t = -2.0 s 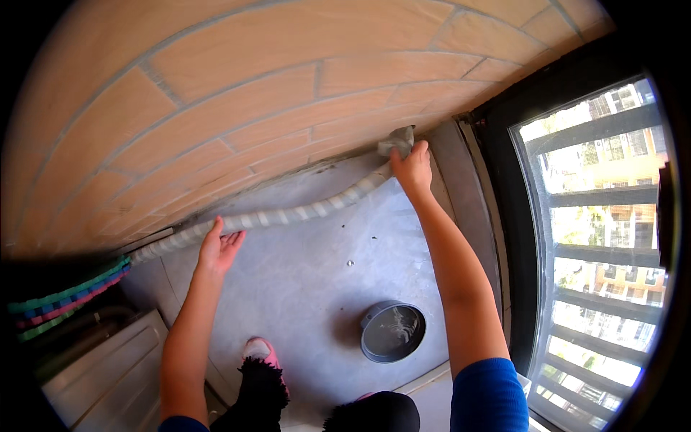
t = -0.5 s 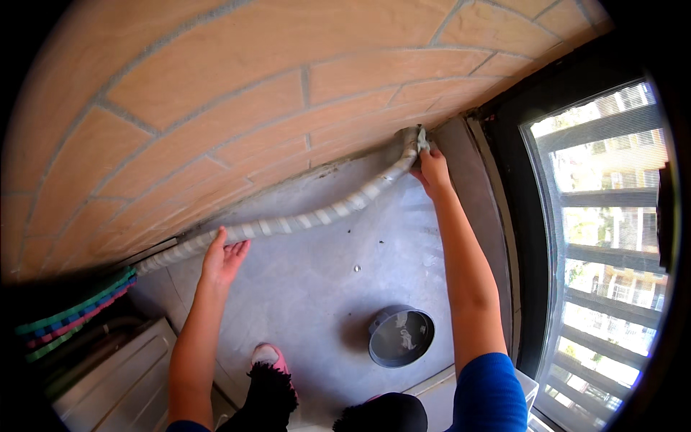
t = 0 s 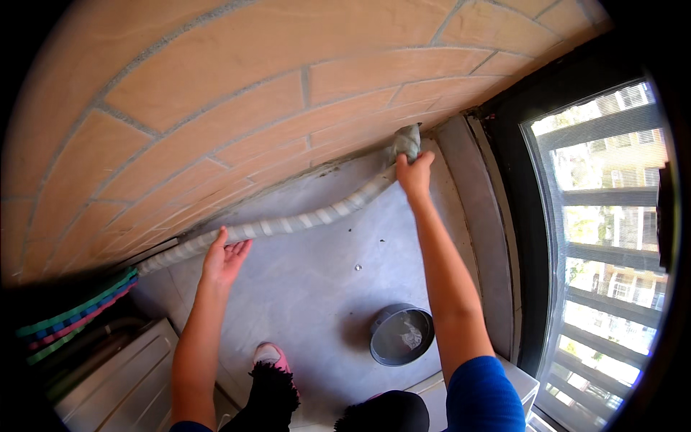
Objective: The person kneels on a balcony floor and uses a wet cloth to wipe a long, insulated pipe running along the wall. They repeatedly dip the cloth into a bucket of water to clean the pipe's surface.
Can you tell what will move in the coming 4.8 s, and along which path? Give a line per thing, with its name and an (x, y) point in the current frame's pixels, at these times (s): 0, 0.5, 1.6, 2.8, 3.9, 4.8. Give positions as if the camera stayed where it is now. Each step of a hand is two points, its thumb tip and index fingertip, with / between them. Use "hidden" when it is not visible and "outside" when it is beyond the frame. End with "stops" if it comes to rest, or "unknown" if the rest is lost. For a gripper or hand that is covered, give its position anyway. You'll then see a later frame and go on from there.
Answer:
gray-green cleaning cloth: (405, 143) (404, 146) (401, 154) (318, 229) (211, 250) (195, 249)
white tape-wrapped insulated pipe: (297, 222) (298, 223) (297, 221) (286, 207) stops
left hand: (222, 226)/(233, 226) (223, 227)/(233, 226) (224, 225)/(234, 224) (250, 245)/(256, 244) (205, 248)/(199, 241) (196, 260)/(186, 247)
right hand: (402, 152)/(416, 154) (410, 139)/(426, 139) (425, 150)/(407, 146) (335, 225)/(324, 224) (290, 296)/(288, 291) (363, 336)/(358, 332)

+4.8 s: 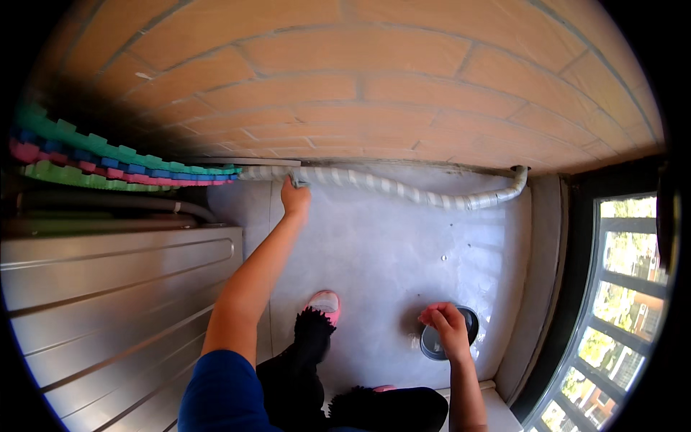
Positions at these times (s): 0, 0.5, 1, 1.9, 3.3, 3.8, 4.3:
gray-green cleaning cloth: (299, 180) (438, 318) (436, 316) (461, 345) (432, 312) (429, 320) (436, 315)
left hand: (296, 190)/(289, 176) (430, 313)/(435, 310) (421, 320)/(426, 311) (444, 347)/(457, 332) (429, 309)/(426, 309) (441, 310)/(441, 316) (438, 309)/(441, 315)
right hand: (430, 310)/(426, 306) (431, 332)/(442, 321) (437, 317)/(444, 315) (475, 351)/(478, 343) (438, 322)/(443, 314) (442, 322)/(446, 324) (442, 318)/(446, 318)

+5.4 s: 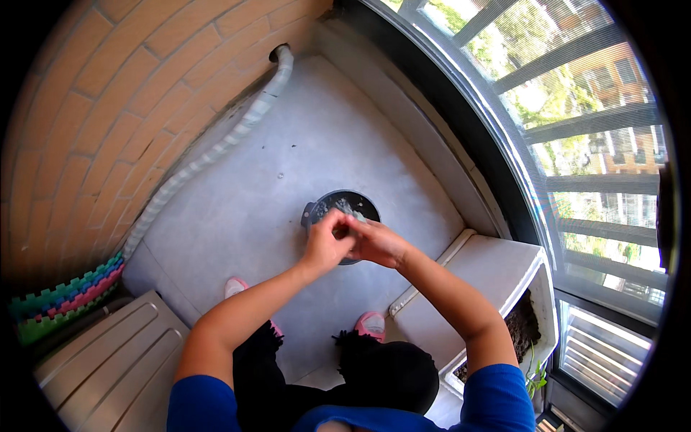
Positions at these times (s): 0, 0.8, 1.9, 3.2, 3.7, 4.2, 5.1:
gray-green cleaning cloth: (352, 219) (384, 251) (263, 249) (198, 215) (188, 213) (176, 216) (157, 220)
white tape-wrapped insulated pipe: (218, 150) (218, 150) (218, 150) (218, 150) (214, 181) (216, 179) (226, 172)
left hand: (355, 230)/(349, 218) (390, 252)/(356, 261) (273, 252)/(268, 242) (151, 242)/(163, 240) (156, 214)/(171, 216) (156, 212)/(171, 214) (134, 234)/(140, 230)
right hand: (352, 215)/(338, 224) (362, 271)/(366, 268) (269, 225)/(270, 235) (199, 234)/(189, 223) (184, 244)/(175, 235) (181, 248)/(171, 235) (162, 242)/(158, 237)

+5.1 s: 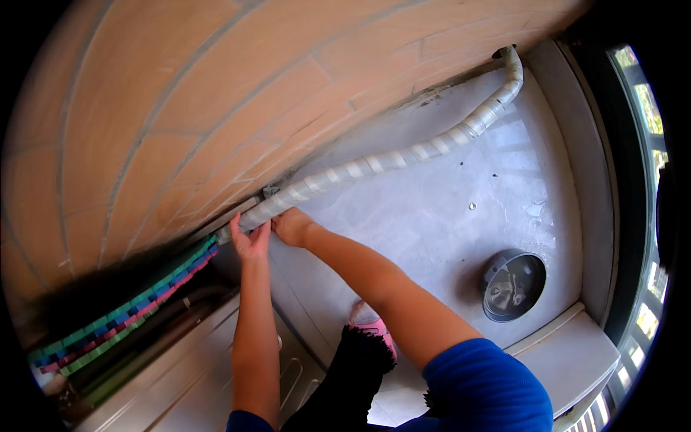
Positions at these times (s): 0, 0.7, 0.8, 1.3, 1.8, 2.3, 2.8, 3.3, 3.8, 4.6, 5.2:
gray-green cleaning cloth: (271, 195) (282, 188) (280, 189) (307, 172) (354, 145) (342, 151) (379, 129) (428, 104) (519, 120) (508, 267) (520, 287)
white tape-wrapped insulated pipe: (383, 162) (387, 162) (385, 162) (381, 164) (380, 164) (389, 160) (391, 161) (395, 158) (403, 155) stops
left hand: (238, 211)/(245, 204) (237, 211)/(244, 205) (236, 212)/(243, 206) (234, 217)/(241, 211) (233, 215)/(240, 208) (263, 203)/(278, 200) (287, 187)/(301, 192) (285, 187)/(298, 192) (299, 193)/(305, 192) (419, 250)/(420, 244) (510, 292)/(513, 272)
right hand: (275, 226)/(269, 216) (288, 220)/(281, 205) (288, 223)/(282, 209) (307, 196)/(301, 178) (340, 170)/(333, 162) (345, 179)/(335, 162) (380, 154)/(367, 137) (430, 126)/(420, 109) (519, 134)/(514, 119) (505, 283)/(501, 273) (533, 284)/(526, 276)

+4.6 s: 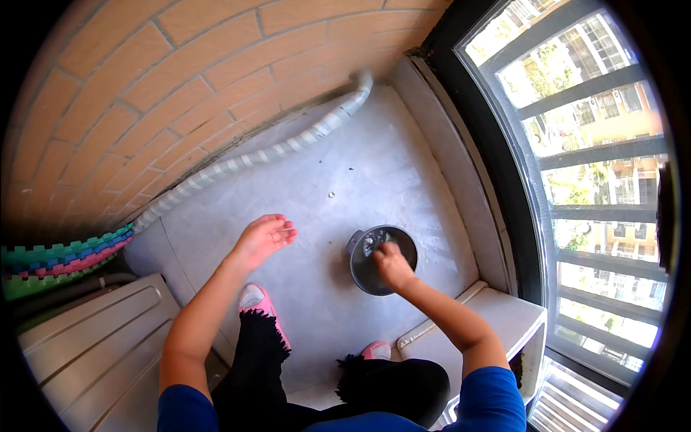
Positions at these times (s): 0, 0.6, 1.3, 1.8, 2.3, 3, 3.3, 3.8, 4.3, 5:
gray-green cleaning cloth: (380, 247) (393, 259) (382, 261) (392, 260) (398, 265) (391, 249) (377, 251) (390, 263) (375, 258) (379, 254)
left hand: (281, 223)/(282, 220) (385, 267)/(385, 250) (386, 250)/(400, 253) (379, 260)/(380, 248) (380, 260)/(380, 256) (371, 260)/(368, 256) (369, 256)/(376, 261) (380, 258)/(386, 254) (373, 246)/(379, 250) (376, 262)/(379, 245)
right hand: (380, 262)/(374, 254) (401, 251)/(395, 247) (380, 267)/(385, 263) (403, 264)/(402, 255) (408, 265)/(407, 257) (393, 258)/(391, 246) (380, 256)/(380, 248) (394, 258)/(390, 253) (377, 248)/(381, 249) (378, 258)/(384, 244)

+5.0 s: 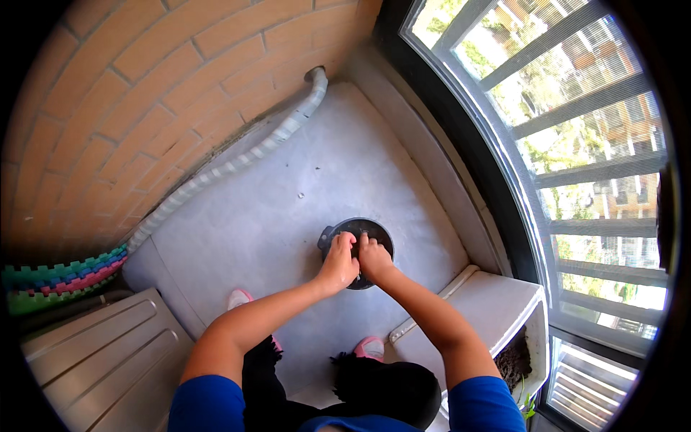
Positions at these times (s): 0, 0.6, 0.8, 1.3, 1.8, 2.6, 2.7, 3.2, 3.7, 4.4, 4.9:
gray-green cleaning cloth: (357, 248) (361, 243) (364, 258) (374, 278) (367, 264) (357, 244) (368, 251) (321, 250) (220, 221) (213, 193) (220, 164)
white tape-wrapped insulated pipe: (240, 163) (240, 163) (240, 163) (240, 163) (240, 163) (240, 163) (240, 163) (240, 163) (240, 163) (227, 173) (229, 171)
left hand: (354, 257)/(353, 240) (359, 242)/(352, 238) (353, 267)/(358, 253) (385, 290)/(365, 270) (360, 249)/(348, 264) (356, 242)/(357, 233) (363, 249)/(366, 234) (318, 253)/(321, 242) (184, 242)/(182, 240) (178, 196)/(188, 197) (177, 196)/(186, 199)
right hand: (358, 254)/(363, 239) (373, 234)/(349, 243) (359, 253)/(348, 260) (356, 300)/(357, 301) (354, 260)/(360, 266) (372, 245)/(365, 243) (385, 237)/(374, 239) (331, 243)/(329, 240) (240, 225)/(241, 208) (207, 213)/(200, 204) (224, 177)/(219, 171)

